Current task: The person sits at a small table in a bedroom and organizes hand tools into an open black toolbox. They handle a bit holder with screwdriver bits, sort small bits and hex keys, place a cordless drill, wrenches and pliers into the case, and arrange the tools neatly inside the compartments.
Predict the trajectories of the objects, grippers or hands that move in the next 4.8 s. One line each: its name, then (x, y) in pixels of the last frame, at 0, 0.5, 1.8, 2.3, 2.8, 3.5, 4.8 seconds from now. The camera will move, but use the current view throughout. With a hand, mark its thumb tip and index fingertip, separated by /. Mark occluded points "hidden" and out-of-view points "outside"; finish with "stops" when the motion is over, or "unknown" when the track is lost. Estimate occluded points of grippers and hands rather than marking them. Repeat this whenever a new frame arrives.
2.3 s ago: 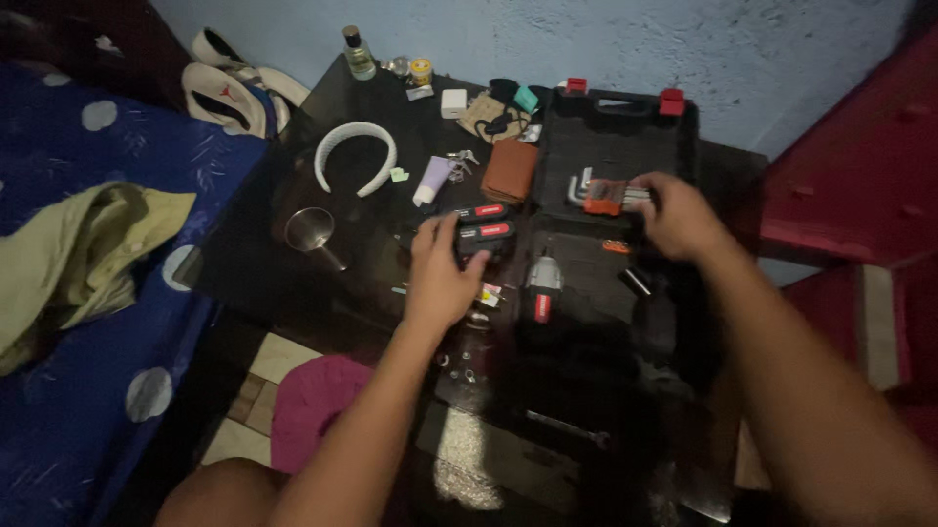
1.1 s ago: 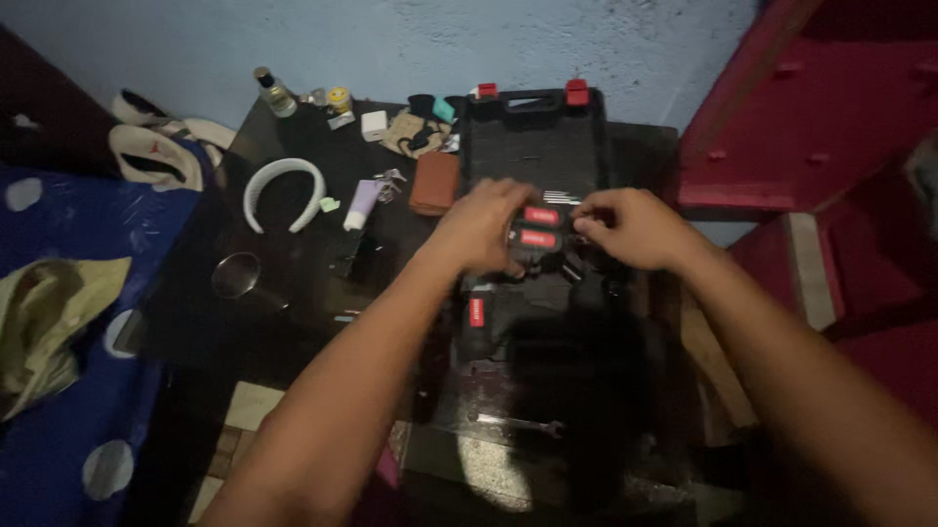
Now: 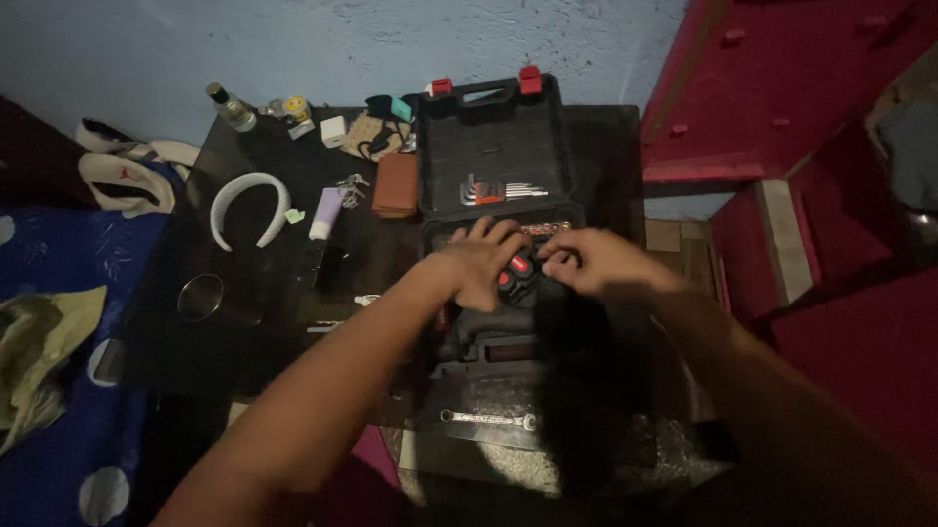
pair of black battery packs with red labels: (511, 272) (497, 257) stops
hex key set in orange holder: (494, 192) (494, 192) (496, 149) (531, 227) (532, 240) (521, 230) (538, 240)
orange screwdriver bit holder: (545, 228) (517, 230) (533, 225) hidden hidden hidden hidden
left hand: (478, 299)/(522, 243) (486, 254)/(465, 214) (428, 272)/(418, 260) (435, 272)/(425, 261) (433, 272)/(426, 263) (432, 272)/(423, 261) (341, 263)/(287, 242)
right hand: (548, 272)/(543, 260) (512, 224)/(511, 219) (513, 169)/(521, 155) (538, 244)/(547, 229) (544, 248)/(548, 227) (519, 234)/(517, 215) (566, 333)/(561, 308)

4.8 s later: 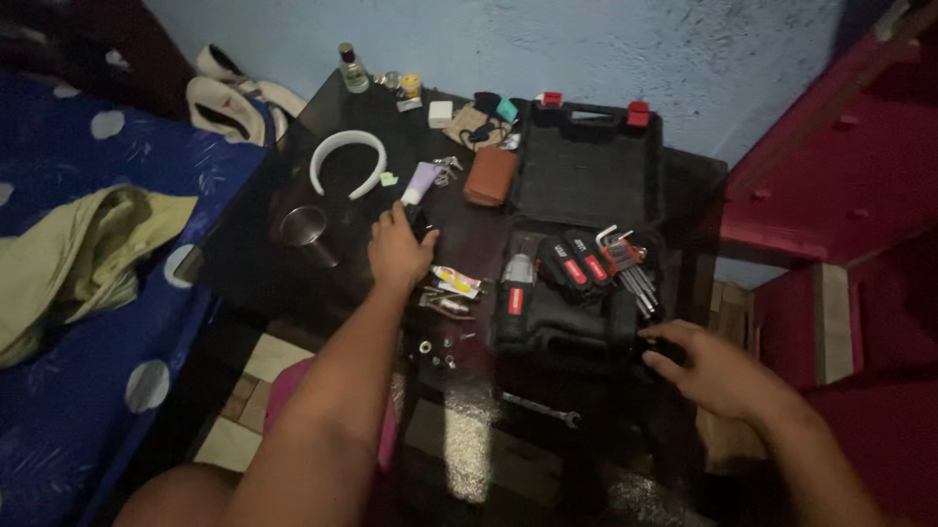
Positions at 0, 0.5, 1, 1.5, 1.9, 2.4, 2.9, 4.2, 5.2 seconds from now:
silver combination wrench: (539, 408) (539, 408) (539, 408) (539, 408) (539, 408) (539, 408) (526, 406) (597, 301) (573, 301)
black charger adapter: (418, 224) hidden hidden hidden hidden (528, 231) stops
left hand: (435, 235)/(393, 202) (535, 222)/(521, 189) (551, 237)/(549, 211) (580, 238)/(560, 213) (580, 227)/(567, 193) (531, 202)/(521, 179) (383, 334)/(378, 327) (561, 302)/(571, 289) (509, 304)/(507, 289)
right hand: (645, 358)/(641, 335) (651, 364)/(644, 345) (659, 363)/(648, 334) (649, 353)/(643, 335) (649, 352)/(644, 329) (642, 345)/(637, 326) (547, 421)/(551, 404) (629, 313)/(627, 298) (592, 327)/(599, 321)

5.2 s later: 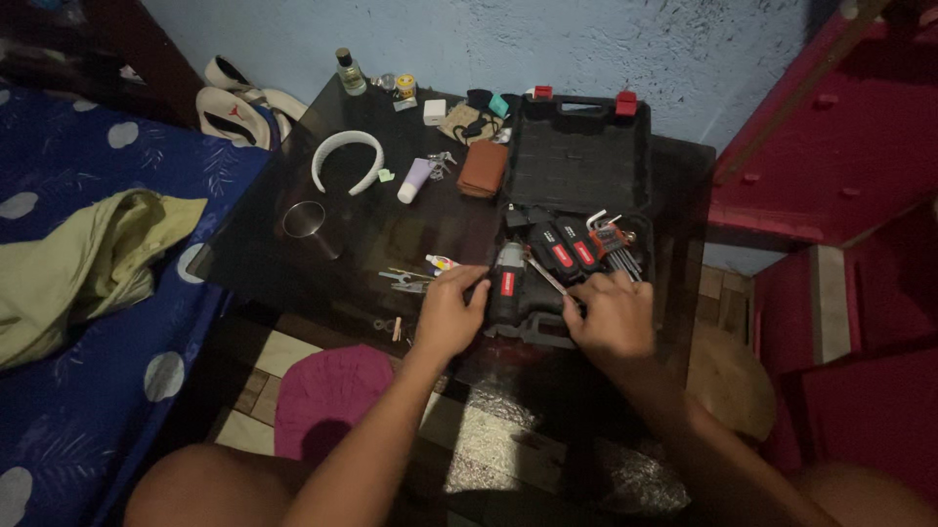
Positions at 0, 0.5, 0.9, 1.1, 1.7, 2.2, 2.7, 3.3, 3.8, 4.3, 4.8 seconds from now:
left hand: (486, 281)/(484, 268) (349, 322)/(348, 315) (369, 341)/(363, 326) (370, 339)/(368, 324) (371, 340)/(365, 320) (406, 331)/(379, 309) (423, 361)/(404, 307) (390, 332)/(392, 312) (508, 308)/(510, 288) (611, 330)/(615, 300) (409, 323)/(407, 315)
right hand: (565, 300)/(572, 294) (562, 297)/(571, 291) (583, 300)/(589, 292) (599, 307)/(606, 297) (603, 310)/(609, 301) (623, 306)/(631, 301) (595, 330)/(587, 328) (434, 353)/(445, 340) (549, 311)/(550, 303) (640, 330)/(640, 315) (547, 344)/(545, 331)

